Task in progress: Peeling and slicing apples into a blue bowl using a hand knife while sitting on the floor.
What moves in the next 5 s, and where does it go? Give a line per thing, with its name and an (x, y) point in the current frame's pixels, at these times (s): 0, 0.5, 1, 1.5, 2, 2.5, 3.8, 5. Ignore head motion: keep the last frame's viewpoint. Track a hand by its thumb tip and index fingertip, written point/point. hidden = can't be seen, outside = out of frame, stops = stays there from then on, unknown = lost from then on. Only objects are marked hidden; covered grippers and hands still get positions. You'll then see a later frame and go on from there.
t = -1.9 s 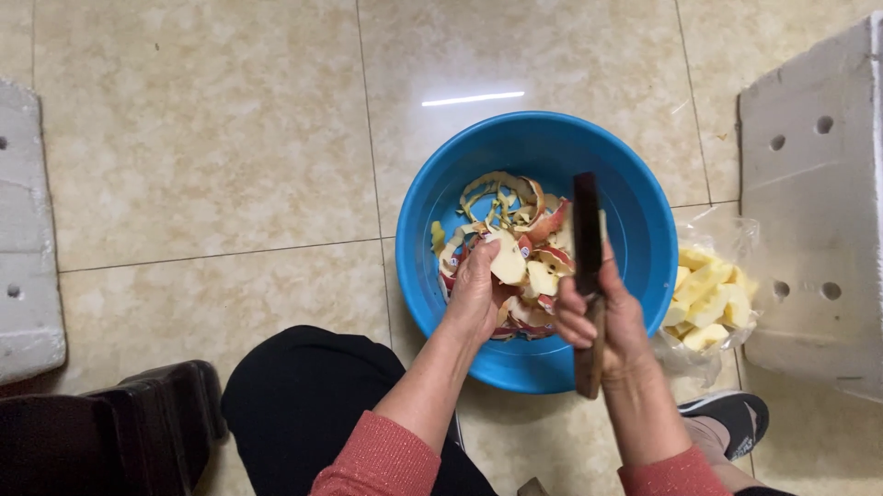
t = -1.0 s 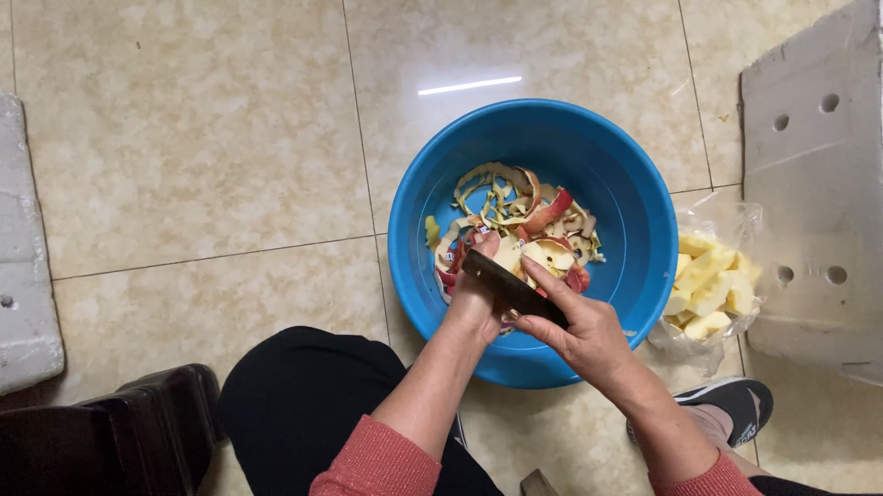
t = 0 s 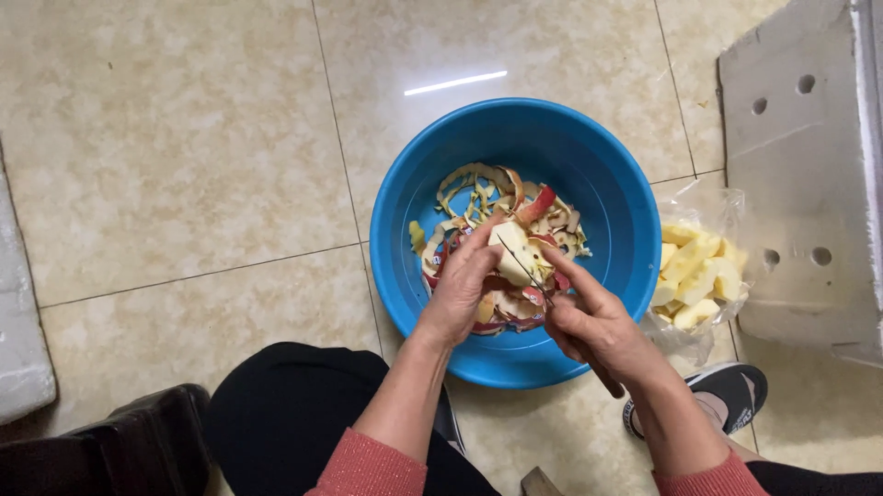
knife with wooden handle: (555, 309) (552, 298) (541, 296) (537, 294) (562, 276) (617, 296) (752, 301) (583, 319)
peeled apple wedge: (512, 254) (517, 250) (514, 252) (505, 251) (508, 249) (571, 259) hidden hidden
peeled apple wedge: hidden hidden hidden hidden hidden hidden (520, 245) (545, 264)
left hand: (502, 254)/(502, 213) (519, 269)/(512, 228) (518, 264)/(504, 232) (514, 269)/(496, 231) (512, 270)/(495, 231) (565, 292)/(530, 224) (518, 249)/(508, 229) (536, 276)/(533, 267)
right hand: (550, 310)/(544, 246) (538, 301)/(549, 239) (527, 292)/(536, 241) (532, 277)/(535, 230) (557, 243)/(554, 221) (594, 261)/(647, 212) (729, 282)/(785, 245) (559, 334)/(567, 269)

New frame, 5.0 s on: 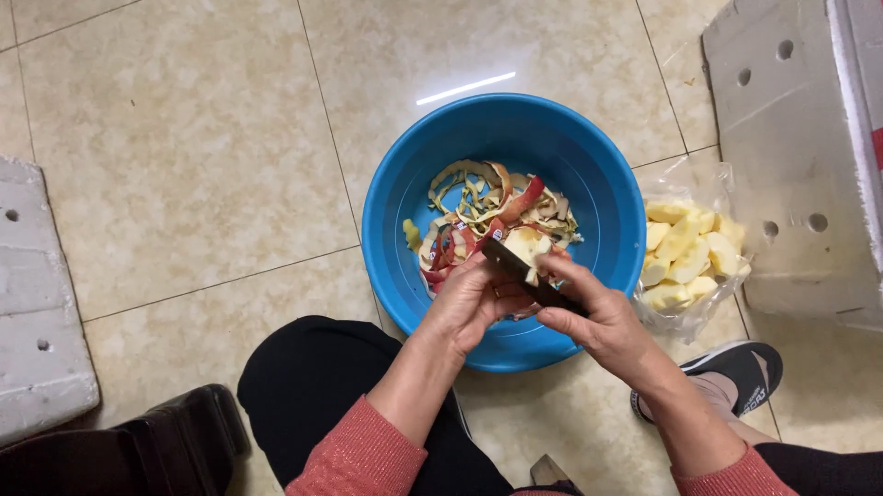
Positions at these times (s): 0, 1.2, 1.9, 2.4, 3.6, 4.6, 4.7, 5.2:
knife with wooden handle: (563, 300) (540, 291) (514, 264) (529, 260) (769, 285) (772, 206) (780, 207) (766, 240)
peeled apple wedge: (524, 251) (499, 259) (459, 251) (466, 247) hidden hidden hidden hidden
clear plastic bag of apple slices: (688, 254) (688, 254) (688, 254) (688, 254) (688, 254) (698, 245) (719, 244) (719, 244)
left hand: (516, 263)/(513, 255) (483, 270)/(483, 260) (445, 254)/(450, 244) (451, 251)/(452, 244) (552, 274)/(552, 259) (685, 325)/(692, 296) (620, 295)/(630, 268) (512, 271)/(518, 266)
right hand: (541, 316)/(544, 254) (522, 283)/(519, 237) (506, 222)/(498, 213) (511, 241)/(527, 198) (749, 278)/(797, 236) (782, 226)/(784, 161) (786, 228)/(796, 162) (739, 235)/(818, 166)

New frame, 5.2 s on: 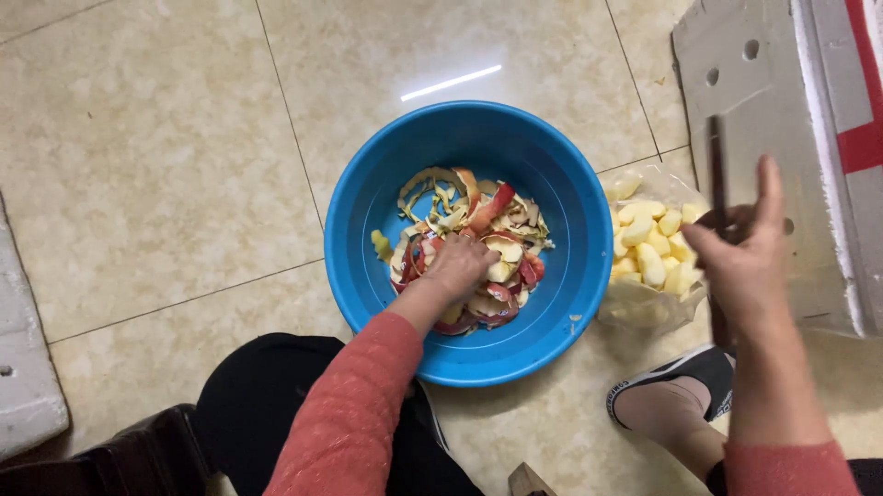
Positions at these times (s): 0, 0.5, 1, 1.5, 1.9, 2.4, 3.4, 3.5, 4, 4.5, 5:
knife with wooden handle: (719, 234) (577, 327) (517, 302) (511, 281) (501, 297) (500, 289) (570, 299) (614, 295) (688, 239) (702, 241) (625, 269)
peeled apple wedge: (490, 259) (495, 259) (472, 263) (469, 254) (478, 230) (473, 235) (534, 258) (575, 249) hidden hidden hidden
left hand: (481, 269)/(487, 264) (483, 257)/(485, 212) (485, 270)/(484, 228) (478, 266)/(478, 247) (474, 261)/(461, 239) (463, 262)/(449, 242) (529, 287)/(513, 254) (552, 295)/(536, 243) (481, 250)/(479, 231) (509, 276)/(483, 248) (497, 279)/(489, 250)
right hand: (692, 230)/(767, 158) (584, 303)/(571, 241) (487, 307)/(508, 228) (481, 290)/(493, 234) (483, 300)/(509, 227) (485, 285)/(520, 216) (541, 266)/(586, 198) (584, 258)/(643, 190) (664, 260)/(695, 202) (670, 242)/(731, 172) (618, 262)/(650, 194)

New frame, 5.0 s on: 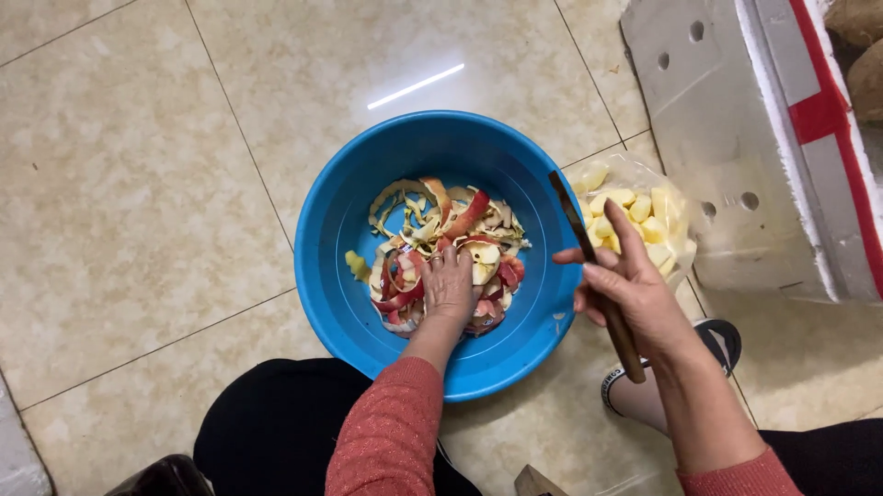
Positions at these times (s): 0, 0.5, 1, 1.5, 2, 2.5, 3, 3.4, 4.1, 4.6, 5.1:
knife with wooden handle: (596, 276) (600, 286) (523, 325) (485, 342) (476, 332) (477, 336) (495, 291) (472, 305) (434, 307) (449, 318) (480, 292)
peeled apple half: (481, 260) (490, 251) (469, 344) (309, 432) (302, 391) (308, 393) (262, 359) (348, 299) (362, 290) (368, 296) (309, 319)
left hand: (476, 289)/(464, 261) (486, 254)/(478, 253) (446, 268)/(468, 253) (424, 292)/(425, 274) (432, 310)/(423, 265) (434, 308)/(429, 268) (380, 278)/(392, 253) (389, 253)/(409, 246) (416, 266)/(406, 249) (424, 264)/(418, 255) (389, 249)/(408, 256)
right hand: (588, 271)/(612, 197) (604, 260)/(595, 217) (529, 320)/(515, 244) (483, 342)/(481, 259) (474, 322)/(478, 256) (471, 319)/(479, 250) (483, 255)/(490, 233) (457, 283)/(462, 228) (426, 291)/(438, 236) (442, 296)/(457, 236) (487, 259)/(486, 211)

